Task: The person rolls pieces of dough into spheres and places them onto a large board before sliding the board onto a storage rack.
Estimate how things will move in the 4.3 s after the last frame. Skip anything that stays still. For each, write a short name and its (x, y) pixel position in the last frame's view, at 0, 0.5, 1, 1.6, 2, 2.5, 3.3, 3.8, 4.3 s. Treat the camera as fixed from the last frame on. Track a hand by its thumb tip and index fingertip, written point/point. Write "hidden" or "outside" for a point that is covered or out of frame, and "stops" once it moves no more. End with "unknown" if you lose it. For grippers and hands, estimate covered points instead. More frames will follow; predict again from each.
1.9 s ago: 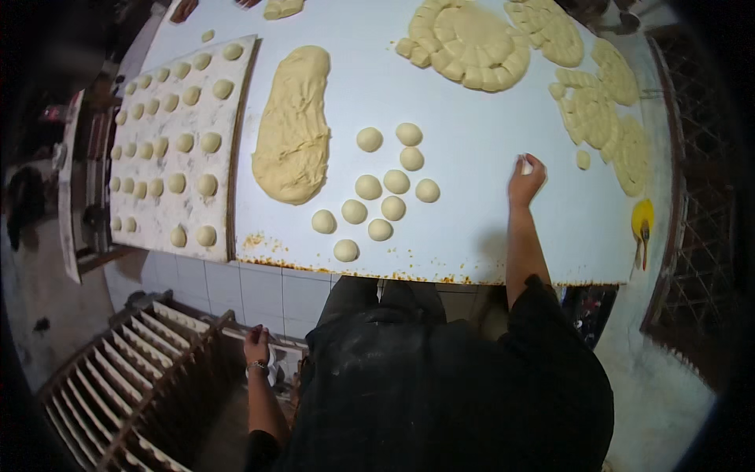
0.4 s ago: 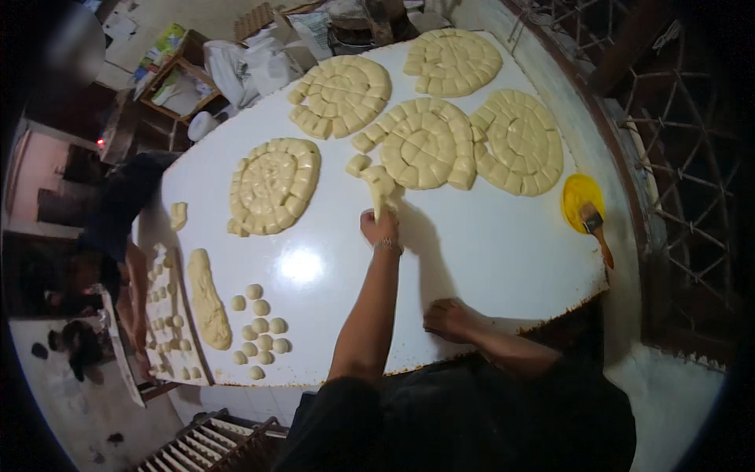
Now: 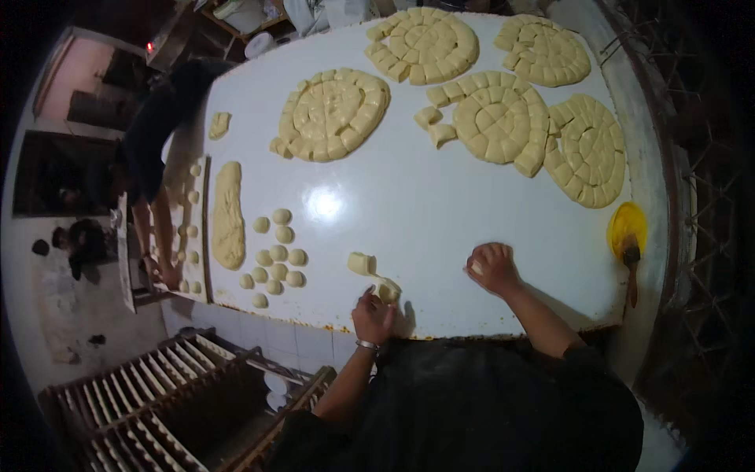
small piece of dough: (478, 267) (476, 217) (512, 205) (498, 223) (306, 235) stops
small piece of dough: (386, 290) hidden hidden (317, 303) (317, 312) (330, 299) hidden hidden hidden
small piece of dough: (361, 263) (363, 262) (363, 262) (363, 262) (363, 262) (381, 271) (426, 276) (421, 238) (417, 202)
left hand: (390, 302)/(373, 289) (396, 291)/(386, 292) (333, 287)/(329, 296) (323, 294)/(315, 299) (318, 315)/(316, 307) (334, 286)/(335, 290) (371, 290)/(364, 290) (375, 301)/(367, 298) (353, 283)/(346, 282)
right hand: (467, 264)/(472, 255) (457, 225)/(465, 221) (492, 201)/(498, 197) (483, 226)/(485, 211) (351, 232)/(362, 219) (386, 262)/(381, 252) (422, 276)/(427, 256) (415, 258)/(420, 252) (417, 207)/(424, 200)

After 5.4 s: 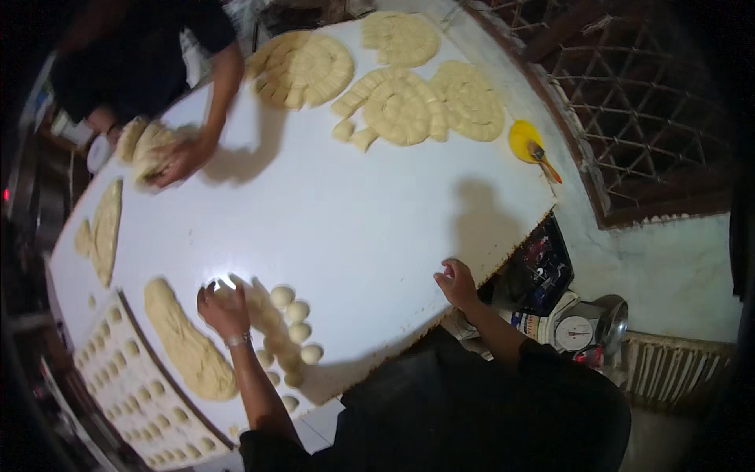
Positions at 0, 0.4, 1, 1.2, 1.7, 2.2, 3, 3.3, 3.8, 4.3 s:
scored round of dough: (399, 106) (399, 106) (386, 120) (388, 121) (402, 116) (431, 159) (337, 227) (329, 234) (327, 228) (394, 234)
small piece of dough: (448, 271) (253, 304) stops
left hand: (231, 291)/(209, 286) (392, 230)/(378, 218) (356, 105)/(335, 103) (365, 102)/(350, 101) (392, 108)/(375, 95) (351, 118)/(343, 88) (285, 249)/(273, 234) (307, 267)/(282, 267) (292, 248)/(291, 244) (372, 292)/(360, 263)
right hand: (428, 274)/(437, 262) (437, 178)/(440, 173) (385, 98)/(390, 88) (386, 99)/(383, 90) (420, 108)/(408, 89) (448, 123)/(419, 87) (371, 215)/(379, 207) (342, 205)/(346, 198) (333, 182)/(319, 187) (501, 186)/(472, 174)

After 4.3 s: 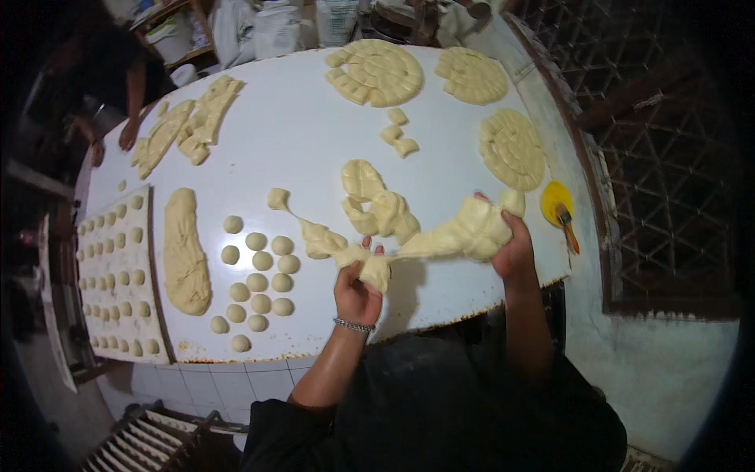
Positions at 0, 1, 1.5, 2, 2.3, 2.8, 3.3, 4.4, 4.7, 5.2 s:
floured board with dough balls: (116, 278) (116, 278) (116, 278) (116, 278) (116, 278) (116, 278) (116, 278) (120, 262) (119, 246) (111, 244)
scored round of dough: (387, 218) (368, 212) (372, 192) (362, 198) (368, 184) (375, 188) stops
left hand: (349, 262)/(352, 238) (349, 233)/(343, 209) (336, 221)/(334, 212) (336, 186)/(323, 179) (334, 170)/(326, 161) (295, 386)/(289, 382) (320, 420)/(315, 414) (107, 338)/(105, 334) (100, 287)/(102, 283) (86, 279)/(94, 282)
right hand: (498, 211)/(477, 195) (383, 216)/(379, 194) (438, 203)/(416, 186) (349, 176)/(355, 166) (370, 157)/(370, 150) (484, 451)/outside outside (195, 269)/(201, 269) (208, 262)/(207, 264) (187, 266)/(185, 263)

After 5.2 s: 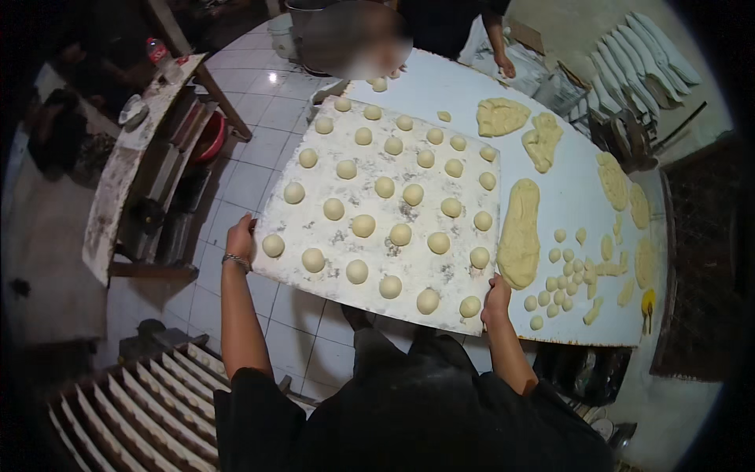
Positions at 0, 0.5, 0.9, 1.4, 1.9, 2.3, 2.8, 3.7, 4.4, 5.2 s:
floured board with dough balls: (383, 206) (377, 219) (403, 259) (400, 322) (400, 328) (402, 326) (416, 318) (489, 279) (455, 288) (453, 299)
left hand: (243, 218)/(256, 228) (312, 346)/(319, 339) (420, 403)/(413, 393) (518, 369)/(508, 370) (516, 358)/(492, 362) (521, 358)/(504, 353) (502, 371)/(487, 371) (526, 363)/(496, 368) (519, 402)/(481, 395) (504, 233)/(490, 224)
right hand: (489, 277)/(482, 273) (513, 180)/(498, 180) (457, 132)/(441, 140) (345, 86)/(337, 107) (321, 96)/(316, 106) (330, 105)/(326, 118) (308, 114)/(302, 131) (437, 108)/(430, 120) (372, 139)/(371, 152) (544, 202)/(517, 227)

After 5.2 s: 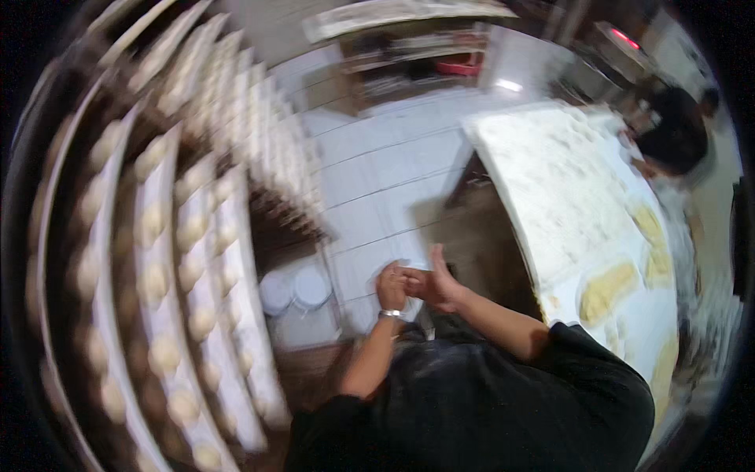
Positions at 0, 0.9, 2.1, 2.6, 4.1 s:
small piece of dough: hidden (574, 428) hidden hidden (606, 366)
small piece of dough: hidden (581, 432) (583, 444) hidden (612, 385)
left hand: (408, 280)/(397, 266) (565, 428)/(573, 414) (578, 427)/(582, 418) (573, 435)/(577, 427) (608, 370)/(609, 364)
right hand: (437, 254)/(405, 276) (583, 436)/(579, 443) (576, 447)/(583, 442) (578, 435)/(583, 433) (624, 373)/(633, 374)

